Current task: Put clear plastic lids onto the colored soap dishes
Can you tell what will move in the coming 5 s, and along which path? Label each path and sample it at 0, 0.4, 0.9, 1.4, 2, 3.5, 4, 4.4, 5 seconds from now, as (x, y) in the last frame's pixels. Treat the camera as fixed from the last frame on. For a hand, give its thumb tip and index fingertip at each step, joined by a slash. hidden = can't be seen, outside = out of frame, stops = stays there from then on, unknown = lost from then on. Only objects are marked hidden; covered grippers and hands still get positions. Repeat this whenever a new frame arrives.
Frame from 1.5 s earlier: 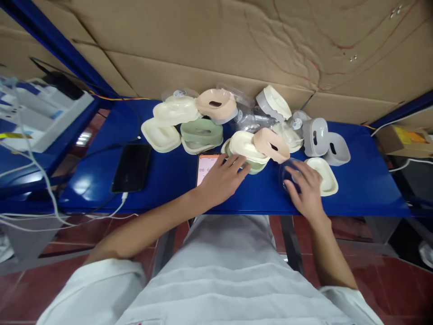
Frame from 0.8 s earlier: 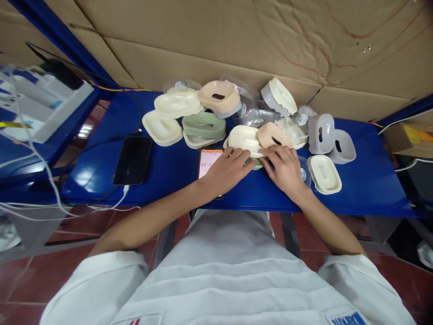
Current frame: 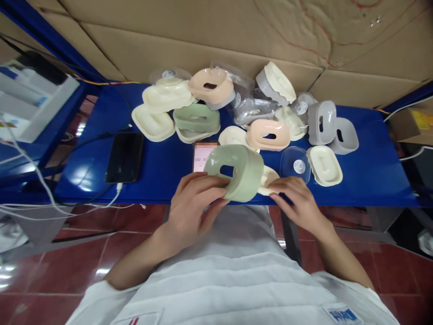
green soap dish: (235, 172) (257, 182) (252, 182) (251, 182) (247, 185) (245, 185) (247, 186) (248, 184) (246, 181)
clear plastic lid: (295, 165) (295, 165) (295, 165) (295, 165) (286, 177) (247, 182) (247, 184) (250, 185) (248, 180)
left hand: (224, 197)/(228, 196) (261, 204)/(268, 199) (244, 203)/(256, 195) (243, 202)/(255, 195) (231, 198)/(243, 190) (234, 196)/(243, 180) (234, 196)/(241, 184) (241, 197)/(245, 182) (237, 192)/(243, 178)
right hand: (272, 196)/(268, 191) (270, 207)/(277, 192) (267, 204)/(259, 192) (267, 203)/(260, 191) (300, 197)/(302, 179) (258, 206)/(257, 185) (256, 205)/(256, 189) (257, 204)/(258, 189) (258, 202)/(253, 182)

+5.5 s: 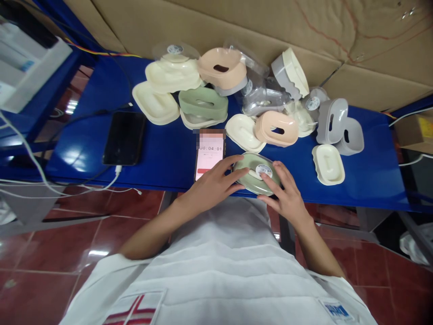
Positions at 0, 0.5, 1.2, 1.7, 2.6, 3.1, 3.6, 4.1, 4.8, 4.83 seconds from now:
green soap dish: (257, 173) (284, 171) (373, 171) (398, 178) stops
clear plastic lid: (259, 172) (292, 169) (379, 170) (389, 173) stops
phone with lit timer screen: (210, 153) (210, 157) (184, 154) stops
peach soap dish: (277, 128) (277, 128) (277, 128) (282, 133) (245, 165) (244, 166) (247, 171) (247, 171) (247, 175) (247, 175)
clear plastic lid: hidden hidden (269, 97) (269, 97) (260, 100) (259, 89) (250, 167) (250, 167) (250, 171) (250, 171)
left hand: (244, 186)/(249, 172) (231, 182)/(220, 153) (199, 177)/(196, 157) (242, 165)/(253, 149) (236, 179)/(241, 172) (237, 182)/(241, 173) (240, 186)/(241, 159) (241, 188)/(241, 161) stops
right hand: (259, 196)/(264, 177) (279, 191)/(300, 174) (356, 176)/(383, 168) (281, 153)/(279, 142) (255, 109)/(259, 89) (275, 101)/(267, 81) (256, 191)/(248, 177) (257, 189)/(246, 178) (257, 192)/(251, 179) (256, 192)/(251, 177)

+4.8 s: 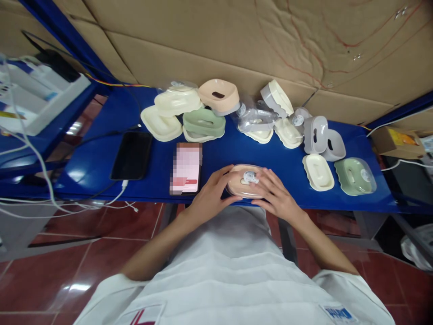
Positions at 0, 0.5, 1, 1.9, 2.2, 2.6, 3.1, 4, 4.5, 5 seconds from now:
peach soap dish: (245, 182) (363, 131) (349, 138) stops
clear plastic lid: (248, 179) (368, 128) (354, 135) stops
cream drip tray: (318, 172) (318, 172) (318, 172) (266, 177) (254, 179) hidden hidden hidden hidden hidden
grey soap dish: (334, 145) (334, 145) (334, 145) (330, 137) (340, 125) (251, 176) (250, 178) (250, 182) (249, 180) (358, 133)
clear plastic lid: (257, 119) (257, 119) (257, 119) (257, 119) (257, 119) (257, 119) (260, 120) (253, 177) (251, 177) (363, 127)
left hand: (240, 198)/(240, 173) (239, 193)/(243, 174) (239, 193)/(242, 183) (236, 193)/(253, 181) (237, 193)/(248, 189) (240, 192)/(248, 181) (239, 193)/(245, 185) (242, 197)/(242, 168) (241, 196)/(242, 171) (240, 194)/(245, 176)
right hand: (254, 201)/(249, 185) (342, 141)/(377, 128) (346, 151)/(350, 151) (318, 148)/(323, 142) (331, 145)/(339, 134) (263, 197)/(253, 187) (271, 131)/(279, 117) (265, 201)/(264, 184) (256, 201)/(252, 184) (333, 143)/(366, 126)

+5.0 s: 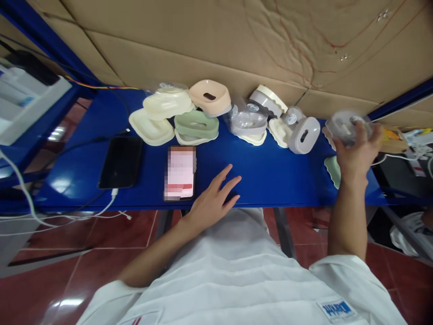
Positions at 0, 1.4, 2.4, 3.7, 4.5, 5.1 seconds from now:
grey soap dish: (348, 131) (317, 133) stops
clear plastic lid: (352, 125) (318, 127) stops
grey soap dish: (304, 135) (274, 159) (234, 174) (238, 179) stops
cream drip tray: (255, 140) (245, 175) hidden hidden hidden hidden
clear plastic lid: hidden (239, 113) (239, 113) (247, 119) (240, 176) (243, 177)
left hand: (237, 196)/(241, 178) (236, 196)/(243, 183) (234, 193)/(238, 183) (237, 195)/(233, 188) (239, 196)/(228, 163) (237, 196)/(233, 167)
right hand: (324, 141)/(355, 124) (265, 182)/(261, 176) (250, 182)/(237, 176) (244, 138)/(249, 127) (249, 198)/(238, 179) (251, 200)/(242, 182)

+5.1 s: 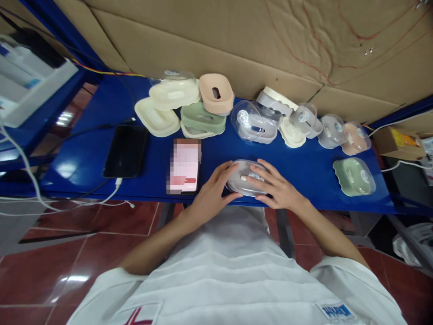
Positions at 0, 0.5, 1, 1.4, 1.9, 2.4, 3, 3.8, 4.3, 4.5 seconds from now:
grey soap dish: (246, 180) (247, 181) (248, 183) (273, 170) (342, 125) stops
clear plastic lid: (249, 175) (250, 177) (251, 179) (277, 166) (347, 119) stops
grey soap dish: (257, 129) (257, 129) (257, 129) (257, 129) (257, 129) (261, 131) (251, 173) (252, 168) (250, 183) (249, 179)
cream drip tray: (292, 132) (292, 132) (292, 132) (292, 132) (292, 132) (292, 132) (291, 133) (275, 179) (248, 202) hidden
left hand: (241, 194)/(240, 164) (241, 194)/(241, 166) (242, 198)/(243, 168) (241, 195)/(243, 169) (239, 193)/(245, 181) (239, 192)/(245, 180) (239, 189)/(243, 177) (237, 187)/(241, 174) (246, 203)/(246, 186) (241, 197)/(246, 184)
right hand: (255, 199)/(248, 180) (254, 202)/(245, 183) (256, 205)/(247, 186) (277, 191)/(282, 170) (333, 119)/(358, 108) (257, 146)/(252, 136) (286, 144)/(289, 136) (281, 194)/(275, 188) (263, 199)/(257, 184) (262, 194)/(254, 181)

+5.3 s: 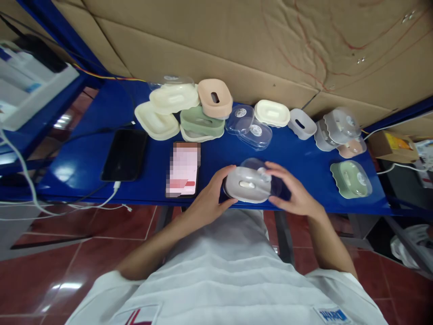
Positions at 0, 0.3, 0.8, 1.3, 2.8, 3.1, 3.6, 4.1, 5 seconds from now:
grey soap dish: (248, 185) (246, 186) (245, 187) (249, 187) (302, 130) stops
clear plastic lid: (260, 176) (248, 182) (247, 183) (251, 183) (305, 126) stops
grey soap dish: (302, 124) (302, 124) (302, 124) (302, 122) (256, 185) (242, 169) (244, 171) (245, 173) (245, 180)
cream drip tray: (272, 113) (272, 113) (272, 113) (272, 113) (273, 109) (275, 140) hidden hidden hidden
clear plastic lid: (255, 134) (255, 134) (255, 134) (255, 134) (255, 134) (255, 134) (255, 134) (255, 134) (259, 154)
left hand: (237, 198)/(234, 167) (237, 199)/(237, 167) (238, 201)/(242, 171) (237, 200)/(242, 172) (240, 202)/(247, 194) (226, 192)/(235, 185) (235, 188)/(242, 182) (233, 190)/(243, 183) (238, 195)/(237, 183)
right hand: (271, 196)/(266, 172) (252, 204)/(242, 188) (251, 205)/(242, 191) (295, 136)/(301, 127) (278, 126)/(276, 120) (279, 162)/(278, 155) (256, 191)/(254, 175) (257, 190)/(250, 179) (278, 158)/(267, 149)

